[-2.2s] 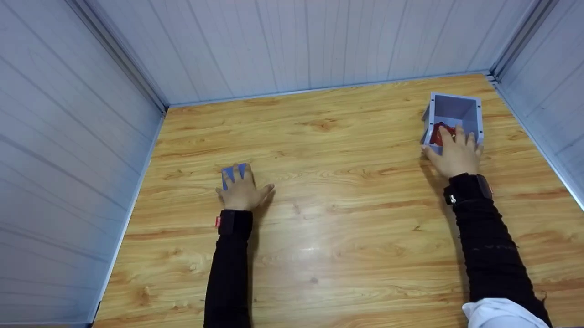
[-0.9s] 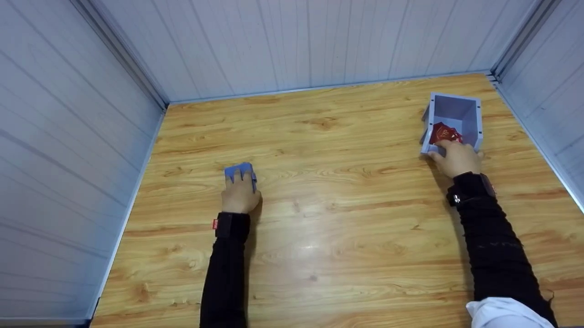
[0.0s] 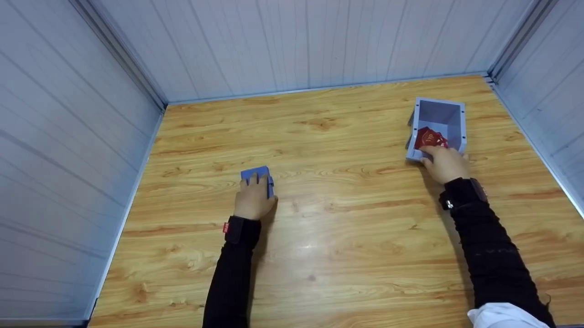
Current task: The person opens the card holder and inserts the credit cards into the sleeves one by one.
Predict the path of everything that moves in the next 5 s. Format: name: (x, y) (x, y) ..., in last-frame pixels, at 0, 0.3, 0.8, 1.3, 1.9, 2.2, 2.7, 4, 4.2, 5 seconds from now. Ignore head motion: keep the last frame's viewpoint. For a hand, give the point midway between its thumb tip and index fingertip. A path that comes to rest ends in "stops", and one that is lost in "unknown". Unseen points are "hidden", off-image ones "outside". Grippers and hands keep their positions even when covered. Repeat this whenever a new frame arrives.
blue card holder: (257, 184) (263, 186) (276, 189) (290, 190) (306, 192) (311, 194) (319, 197) stops
grey plastic bin: (437, 130) (428, 133) (417, 135) (408, 137) (401, 139) (397, 141) (394, 145) stops
left hand: (268, 183) (274, 186) (287, 190) (301, 192) (316, 196) (322, 198) (329, 200) (322, 197) stops
right hand: (417, 152) (410, 155) (400, 157) (392, 159) (387, 164) (384, 167) (382, 171) (377, 159) (364, 161) (329, 188)

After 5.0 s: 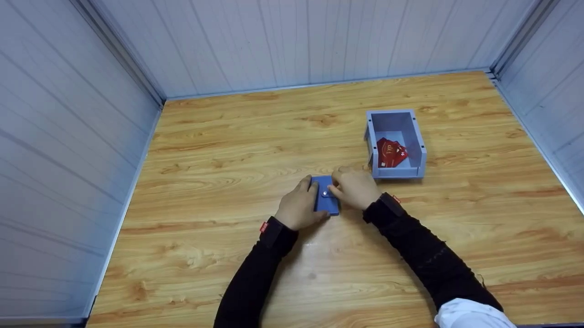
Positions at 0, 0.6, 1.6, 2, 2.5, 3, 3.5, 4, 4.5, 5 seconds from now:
left hand: (319, 195) (319, 195) (319, 196) (320, 196) (319, 196) (320, 196) (320, 196) (326, 197) (331, 189) (331, 190)
right hand: (330, 185) (326, 190) (322, 190) (323, 190) (340, 183) (353, 187) (348, 189) (346, 190) stops

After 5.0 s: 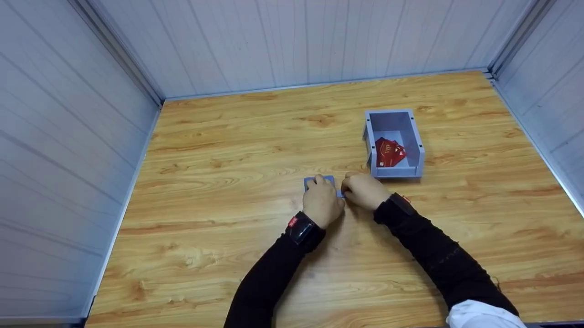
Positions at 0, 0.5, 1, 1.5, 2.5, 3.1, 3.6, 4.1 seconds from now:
left hand: (330, 190) (319, 179) (292, 175) (278, 186) (302, 199) stops
right hand: (342, 192) (344, 193) (344, 193) (345, 193) (345, 194) (343, 188) (365, 143) (378, 134)

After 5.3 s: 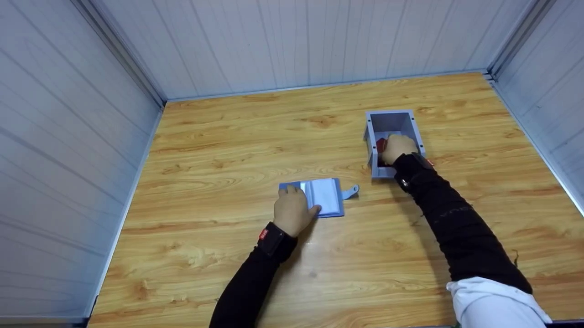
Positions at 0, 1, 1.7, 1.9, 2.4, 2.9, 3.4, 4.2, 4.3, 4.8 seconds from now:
red VIP card: (382, 146) (382, 147) (383, 147) (384, 148) (383, 138) (373, 127) (336, 150) (317, 182) stops
left hand: (305, 199) (306, 199) (305, 198) (305, 199) (305, 199) (306, 200) (306, 199) (306, 200) (305, 200) (308, 188)
right hand: (383, 153) (384, 149) (385, 151) (386, 150) (388, 133) (377, 122) (341, 146) (322, 177) stops

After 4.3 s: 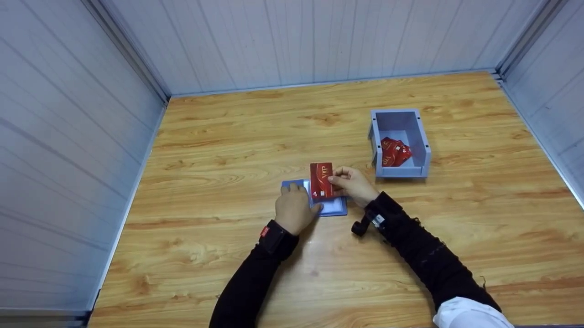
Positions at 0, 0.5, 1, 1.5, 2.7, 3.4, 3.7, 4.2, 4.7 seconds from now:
red VIP card: (322, 180) (322, 182) (319, 183) (304, 177) (302, 188) (306, 194) (306, 193) (307, 194) (311, 196)
left hand: (308, 198) (311, 186) (309, 181) (295, 175) (294, 184) (297, 189) (297, 189) (298, 191) (301, 192)
right hand: (326, 177) (325, 178) (323, 180) (328, 186) (333, 190) stops

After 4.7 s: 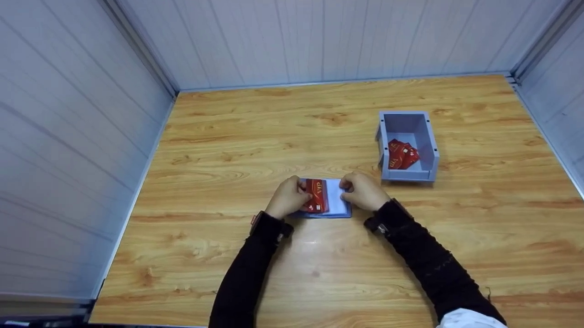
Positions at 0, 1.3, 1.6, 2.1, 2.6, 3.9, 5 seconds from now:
red VIP card: (316, 196) (329, 197) stops
left hand: (306, 192) (316, 189) (316, 188) (320, 190) (325, 188) (330, 201) (330, 202)
right hand: (338, 191) (341, 190) (340, 190) (339, 190) (340, 189) (340, 186) (394, 141)

